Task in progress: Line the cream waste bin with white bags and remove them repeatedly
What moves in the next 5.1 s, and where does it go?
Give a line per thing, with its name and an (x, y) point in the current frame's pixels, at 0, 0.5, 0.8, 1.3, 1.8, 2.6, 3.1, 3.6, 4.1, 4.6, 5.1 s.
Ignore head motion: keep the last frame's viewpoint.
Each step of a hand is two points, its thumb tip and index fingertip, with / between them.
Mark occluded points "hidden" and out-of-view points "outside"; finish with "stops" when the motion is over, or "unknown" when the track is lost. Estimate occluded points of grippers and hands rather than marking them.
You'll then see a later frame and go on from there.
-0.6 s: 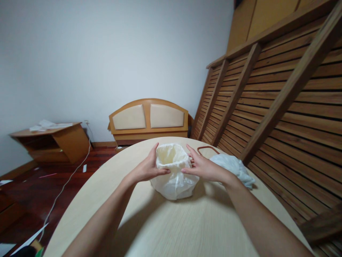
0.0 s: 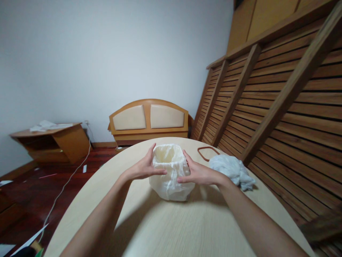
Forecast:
cream waste bin: (169, 170) (166, 171) (166, 170) (166, 170) (166, 170) (171, 177) stops
white plastic bin liner: (172, 179) (172, 179) (172, 179) (172, 178) (172, 179) (175, 186) (175, 187) (175, 187) (176, 187) (177, 190) (178, 192)
brown bin rim ring: (209, 153) (209, 153) (207, 153) (202, 156) (196, 154) (183, 138) (166, 150) (160, 147) (166, 152) (166, 151) (171, 153)
left hand: (166, 172)/(156, 143) (173, 168)/(175, 161) (172, 167)/(173, 166) (173, 166)/(173, 166) (174, 165)/(171, 167) (161, 151)/(160, 152) (151, 141)/(156, 145) (149, 148)/(153, 146) (154, 152)/(158, 150) (154, 153)/(159, 153) (158, 152)/(161, 148)
right hand: (177, 183)/(180, 147) (198, 159)/(198, 154) (202, 163)/(204, 158) (203, 162)/(199, 163) (195, 160)/(192, 159) (188, 150)/(181, 146) (181, 164)/(175, 166) (190, 149)/(189, 148) (189, 158)/(187, 155) (189, 157)/(188, 160) (191, 142)/(186, 150)

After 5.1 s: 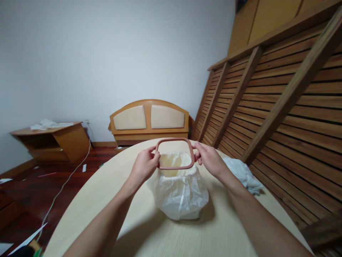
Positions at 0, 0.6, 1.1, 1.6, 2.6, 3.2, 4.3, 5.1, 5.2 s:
brown bin rim ring: (175, 154) (186, 149) (183, 157) (179, 207) (182, 162) (178, 163) (181, 165) stops
left hand: (160, 153)/(163, 148) (163, 162)/(158, 170) (159, 150)/(156, 161) (180, 161)/(179, 166) (170, 150)/(167, 147) (163, 156)/(163, 150) (165, 156)/(165, 154) stops
right hand: (193, 143)/(188, 151) (196, 142)/(196, 149) (191, 145)/(192, 154) (180, 167)/(184, 180) (190, 147)/(191, 150) (187, 151)/(184, 149) (188, 154)/(185, 152) (186, 154)/(183, 156) (184, 153)/(182, 153)

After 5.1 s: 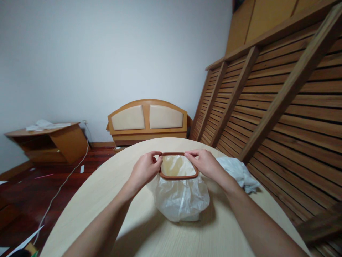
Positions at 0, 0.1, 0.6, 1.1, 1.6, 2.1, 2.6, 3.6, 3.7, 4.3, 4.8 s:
cream waste bin: (180, 184) (180, 184) (179, 185) (180, 185) (180, 185) (179, 185) (179, 185) (180, 186) (180, 186) (179, 179) (175, 169)
white plastic bin liner: (181, 196) (181, 196) (182, 196) (182, 196) (182, 196) (182, 197) (181, 197) (182, 197) (182, 197) (180, 189) (178, 177)
brown bin rim ring: (178, 166) (179, 166) (178, 166) (178, 166) (179, 167) (178, 167) (178, 168) (179, 167) (179, 167) (178, 161) (174, 153)
left hand: (162, 156)/(163, 155) (162, 155)/(162, 155) (165, 156)/(168, 152) (164, 158)/(168, 152) (166, 159)/(169, 152) (166, 160)/(169, 153) (172, 165)/(170, 148) (178, 184)/(173, 152) (178, 185)/(172, 152) (176, 173)/(168, 148) (169, 159)/(160, 145)
right hand: (184, 154)/(181, 156) (183, 152)/(180, 153) (180, 182)/(178, 150) (180, 184)/(177, 151) (180, 185)/(177, 151) (180, 185)/(177, 151) (185, 186)/(180, 149) (188, 187)/(177, 156) (188, 187)/(178, 155) (183, 175)/(180, 148) (180, 160)/(183, 143)

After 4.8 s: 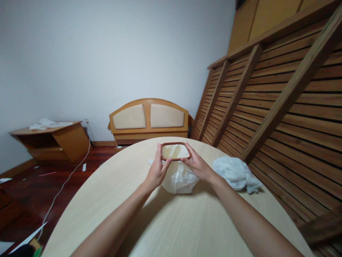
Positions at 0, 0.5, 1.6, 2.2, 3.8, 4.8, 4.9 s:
white plastic bin liner: (178, 175) (177, 173) (175, 172) (175, 172) (176, 169) stops
left hand: (170, 158)/(161, 143) (166, 159)/(166, 151) (170, 179)/(153, 159) (168, 182)/(158, 163) (167, 180)/(160, 163) (163, 181)/(163, 180) (163, 181)/(165, 182)
right hand: (181, 158)/(184, 142) (181, 156)/(182, 144) (183, 182)/(191, 159) (185, 185)/(190, 161) unknown

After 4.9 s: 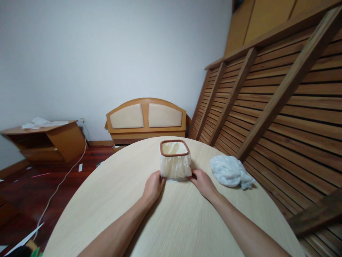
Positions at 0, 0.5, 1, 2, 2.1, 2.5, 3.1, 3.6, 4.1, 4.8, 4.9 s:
cream waste bin: (175, 160) (175, 160) (173, 159) (189, 153) (192, 151) (199, 149) (202, 149) stops
white plastic bin liner: (175, 166) (175, 166) (171, 166) (186, 158) (189, 156) (195, 154) (196, 152) stops
brown bin rim ring: (175, 148) (175, 148) (173, 147) (191, 140) (194, 139) (201, 138) (203, 137) stops
left hand: (164, 178)/(166, 179) (160, 173)/(160, 171) (163, 175)/(163, 176) (167, 178)/(169, 175) (168, 179)/(169, 177) (170, 179)/(171, 179) (169, 180)/(170, 179) (168, 180)/(170, 179) (169, 182)/(170, 176) (172, 183)/(171, 169) (172, 183)/(172, 170)
right hand: (189, 176)/(188, 176) (192, 175)/(192, 165) (169, 161)/(172, 147) (186, 147)/(185, 145) (189, 146)/(189, 144) (196, 146)/(196, 144) (199, 144)/(200, 139) (193, 149)/(196, 137) (193, 148)/(196, 135) (179, 178)/(179, 165) (177, 181)/(178, 168)

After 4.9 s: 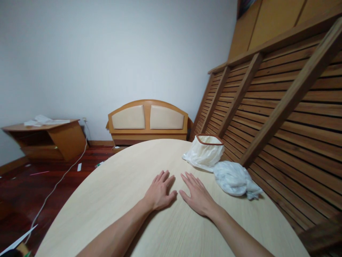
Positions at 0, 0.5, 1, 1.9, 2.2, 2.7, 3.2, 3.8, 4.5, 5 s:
cream waste bin: (207, 153) (207, 153) (207, 153) (204, 155) (182, 165) (178, 177) (181, 179) (179, 175) (165, 166) (171, 171)
white plastic bin liner: (204, 157) (204, 157) (204, 157) (198, 160) (175, 167) (172, 177) (179, 179) (176, 176) (169, 170) (178, 177)
brown bin rim ring: (209, 140) (209, 140) (209, 140) (208, 147) (188, 163) (188, 178) (196, 183) (204, 179) (190, 229) (192, 230)
left hand: (175, 192)/(174, 177) (176, 193)/(176, 179) (175, 193)/(176, 179) (174, 191)/(170, 171) (177, 187)/(161, 161) (175, 190)/(169, 166) (176, 191)/(177, 171) (176, 188)/(169, 165) (167, 174)/(153, 161) (173, 184)/(167, 169)
right hand: (181, 191)/(181, 175) (180, 193)/(180, 178) (180, 192)/(180, 179) (204, 157)/(201, 155) (193, 180)/(187, 179) (186, 194)/(188, 181) (188, 190)/(200, 162) (201, 188)/(208, 158) (188, 248)/(173, 209) (198, 173)/(191, 172)

